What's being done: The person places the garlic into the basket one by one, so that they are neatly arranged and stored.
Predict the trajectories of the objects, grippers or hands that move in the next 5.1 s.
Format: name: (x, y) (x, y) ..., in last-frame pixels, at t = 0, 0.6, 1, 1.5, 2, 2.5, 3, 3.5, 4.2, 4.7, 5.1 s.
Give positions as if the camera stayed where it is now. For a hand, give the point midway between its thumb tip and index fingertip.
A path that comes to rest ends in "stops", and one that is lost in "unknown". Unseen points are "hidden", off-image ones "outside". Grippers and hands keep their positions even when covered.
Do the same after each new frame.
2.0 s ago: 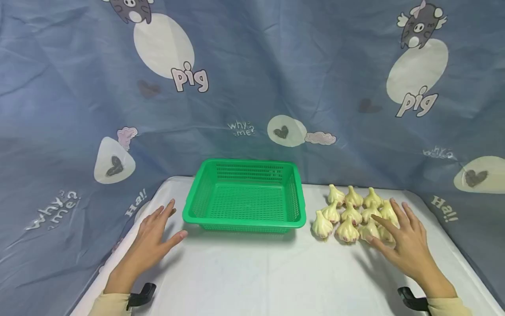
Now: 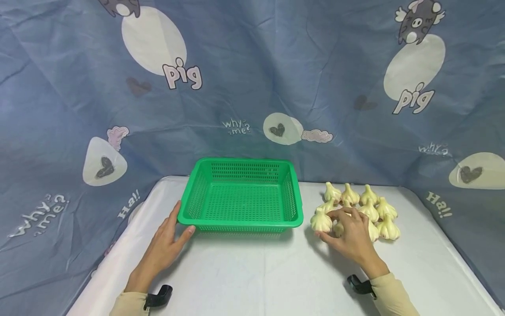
white garlic bulb: (320, 221) (322, 206) (312, 193) (291, 175) (274, 172) (249, 172) (238, 173) (232, 176) (223, 183) (218, 183) (217, 184)
right hand: (318, 225) (319, 210) (310, 195) (289, 177) (271, 174) (246, 174) (236, 175) (229, 178) (220, 184) (216, 185) (215, 186)

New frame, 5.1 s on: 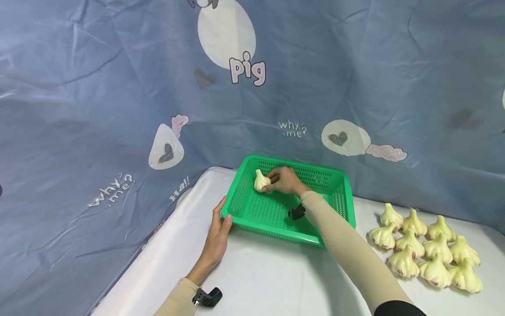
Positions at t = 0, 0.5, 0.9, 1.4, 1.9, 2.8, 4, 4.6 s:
right hand: (259, 184) (258, 184) (258, 183) (258, 184) (269, 178) (344, 203) (403, 267) (392, 262)

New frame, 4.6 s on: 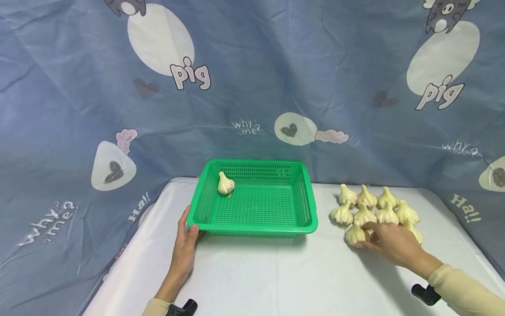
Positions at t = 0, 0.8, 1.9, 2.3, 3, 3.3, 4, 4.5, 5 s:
white garlic bulb: (356, 235) (354, 235) (346, 209) (328, 193) (282, 179) (272, 175) (255, 169) (247, 175) (245, 181)
right hand: (353, 237) (352, 238) (345, 209) (326, 195) (280, 181) (270, 178) (252, 172) (244, 178) (242, 185)

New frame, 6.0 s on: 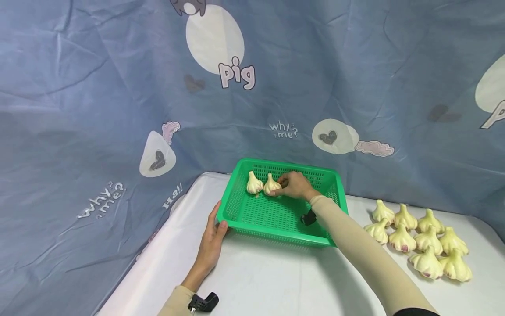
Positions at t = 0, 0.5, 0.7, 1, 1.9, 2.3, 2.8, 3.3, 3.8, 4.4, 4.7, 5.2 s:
white garlic bulb: (427, 263) (427, 263) (427, 263) (427, 263) (427, 263) (427, 263) (428, 258) (425, 258) (424, 257) (423, 246) (422, 235) (389, 207)
right hand: (269, 189) (271, 188) (275, 184) (292, 171) (391, 214) (423, 245) (426, 259) (422, 259) (421, 257) (420, 246) (417, 233) (384, 204)

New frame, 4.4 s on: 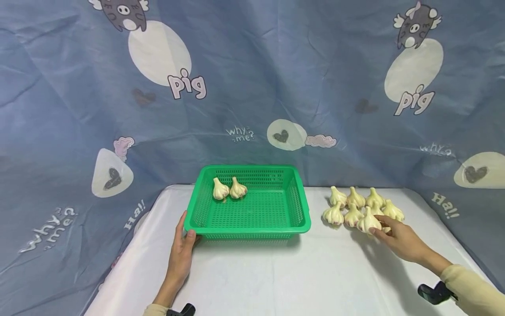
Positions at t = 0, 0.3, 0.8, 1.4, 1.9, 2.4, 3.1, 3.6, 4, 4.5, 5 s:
white garlic bulb: (368, 222) (365, 213) (337, 193) (298, 177) (273, 175) (260, 180) (258, 186) stops
right hand: (366, 222) (362, 212) (333, 191) (294, 177) (270, 176) (255, 180) (254, 185) (254, 190) stops

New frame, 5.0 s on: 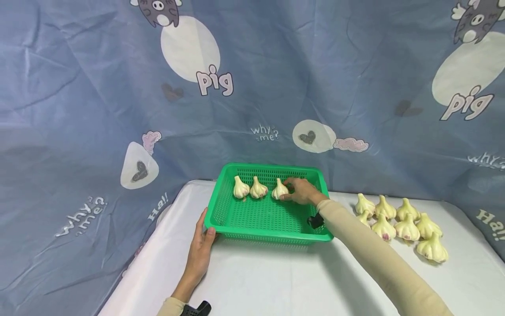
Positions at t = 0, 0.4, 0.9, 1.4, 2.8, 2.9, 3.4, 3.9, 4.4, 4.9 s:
white garlic bulb: (432, 249) (432, 249) (432, 249) hidden (432, 249) (432, 248) (432, 249) (433, 247) (431, 235) (408, 215)
right hand: (275, 191) (276, 189) (288, 180) (350, 190) (429, 246) (428, 246) (428, 248) (428, 247) (426, 237) (402, 215)

